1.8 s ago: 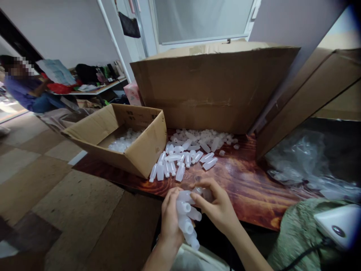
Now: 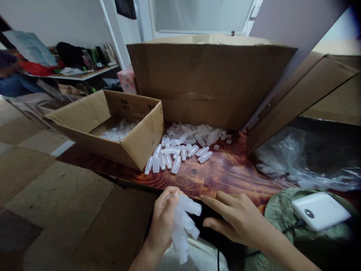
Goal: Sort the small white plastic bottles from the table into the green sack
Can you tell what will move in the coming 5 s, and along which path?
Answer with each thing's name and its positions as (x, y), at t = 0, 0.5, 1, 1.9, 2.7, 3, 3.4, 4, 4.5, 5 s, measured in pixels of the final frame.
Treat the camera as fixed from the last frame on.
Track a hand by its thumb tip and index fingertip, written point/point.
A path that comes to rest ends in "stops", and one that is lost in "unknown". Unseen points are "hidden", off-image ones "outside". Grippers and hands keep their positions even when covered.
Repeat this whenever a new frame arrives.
bunch of small white plastic bottles: (184, 224) (189, 220) (185, 220) (184, 229) (194, 226) (195, 225) (197, 230) (203, 217) (208, 219) (209, 218)
handful of translucent bottle caps: (218, 214) (217, 220) (216, 224) (210, 218) hidden hidden hidden (236, 233) (238, 244) hidden
left hand: (179, 191)/(182, 200) (177, 192)/(182, 196) (173, 190)/(179, 195) (178, 194)/(180, 201) (191, 191)/(190, 200) (190, 191)/(191, 200) (194, 195)/(194, 205) (191, 192)/(196, 198) (197, 194)/(200, 197) (202, 192)/(203, 199)
right hand: (205, 229)/(199, 201) (207, 207)/(204, 199) (216, 207)/(211, 209) (203, 221)/(198, 212) (210, 225)/(216, 226) (217, 239)/(214, 219) (220, 236)/(214, 218) (228, 232)/(226, 220) (225, 236)/(218, 223) (226, 228)/(220, 225)

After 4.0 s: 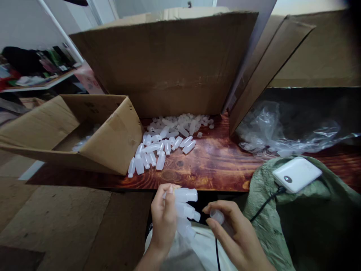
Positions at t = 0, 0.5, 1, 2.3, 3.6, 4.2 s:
bunch of small white plastic bottles: (184, 210) (189, 211) (191, 209) (179, 209) (177, 208) (181, 210)
handful of translucent bottle caps: (217, 217) (215, 229) hidden (217, 220) hidden hidden
left hand: (170, 188)/(177, 192) (175, 188)/(181, 190) (180, 185)/(184, 191) (169, 180)/(174, 194) (164, 183)/(169, 190) (168, 184)/(172, 192)
right hand: (210, 218)/(207, 207) (204, 224)/(195, 214) (204, 216)/(200, 213) (209, 218)/(209, 218) (192, 218)/(177, 211) (191, 217)/(192, 214)

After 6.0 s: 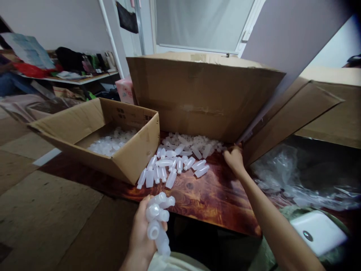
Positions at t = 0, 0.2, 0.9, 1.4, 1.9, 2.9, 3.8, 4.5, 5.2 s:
bunch of small white plastic bottles: (159, 220) (160, 218) (167, 211) (174, 217) (184, 224) (177, 220) (192, 216) (204, 232) outside
few translucent bottle caps: (228, 150) (224, 155) (187, 250) hidden hidden (216, 259) (227, 269) hidden hidden
right hand: (223, 150)/(226, 147) (221, 155)/(224, 151) (194, 247)/(185, 233) (197, 250)/(187, 239) outside/(198, 238) (205, 248)/(200, 235) (210, 264)/(205, 255) outside/(230, 270) unknown

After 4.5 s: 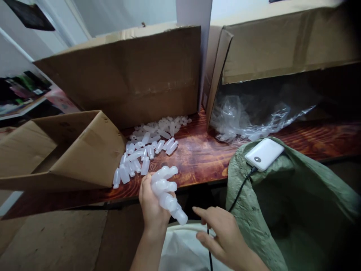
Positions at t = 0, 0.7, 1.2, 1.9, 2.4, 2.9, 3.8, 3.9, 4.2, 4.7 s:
bunch of small white plastic bottles: (166, 192) (306, 225) (330, 218) hidden hidden hidden hidden hidden hidden hidden
bunch of small white plastic bottles: hidden hidden hidden hidden (140, 163) (122, 190) (146, 174) (150, 171) (149, 175) (144, 177)
left hand: (153, 171)/(158, 174) (275, 217)/(280, 201) (333, 231)/(339, 216) (129, 182)/(127, 179) (119, 197)/(130, 193) (114, 192)/(130, 184) (137, 173)/(142, 167) (138, 173)/(141, 163) (136, 169)/(139, 160) (137, 169)/(146, 167)

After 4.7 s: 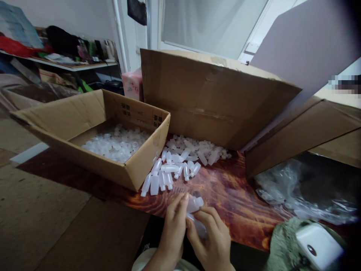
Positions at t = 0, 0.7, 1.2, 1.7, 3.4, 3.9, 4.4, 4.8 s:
bunch of small white plastic bottles: (195, 213) (184, 212) (163, 217) (163, 212) (174, 216) (171, 215) (168, 231) (158, 216)
left hand: (186, 196)/(189, 195) (179, 197)/(182, 198) (159, 197)/(163, 206) (156, 198)/(163, 198) (172, 195)/(176, 197) (167, 197)/(174, 198) (165, 201)/(168, 207) (156, 197)/(162, 199)
right hand: (191, 218)/(192, 216) (193, 197)/(189, 188) (206, 152)/(208, 149) (201, 159)/(202, 151) (171, 228)/(168, 218) (172, 227)/(162, 221) (176, 232)/(168, 212) (194, 173)/(189, 170)

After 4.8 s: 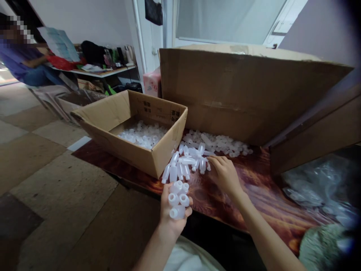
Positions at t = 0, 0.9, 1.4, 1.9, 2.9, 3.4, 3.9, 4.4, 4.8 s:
bunch of small white plastic bottles: (178, 200) (195, 199) (196, 193) (199, 196) (210, 270) outside outside outside outside
small handful of translucent bottle caps: (248, 151) (248, 151) (248, 151) (246, 150) (249, 215) (246, 221) hidden hidden hidden
right hand: (212, 166)/(207, 163) (205, 204)/(204, 202) (246, 158)/(244, 154) (241, 151)/(244, 147) (242, 204)/(241, 201) (238, 220)/(233, 213) (206, 244)/(207, 235) (205, 250)/(205, 239) (206, 250)/(206, 242)

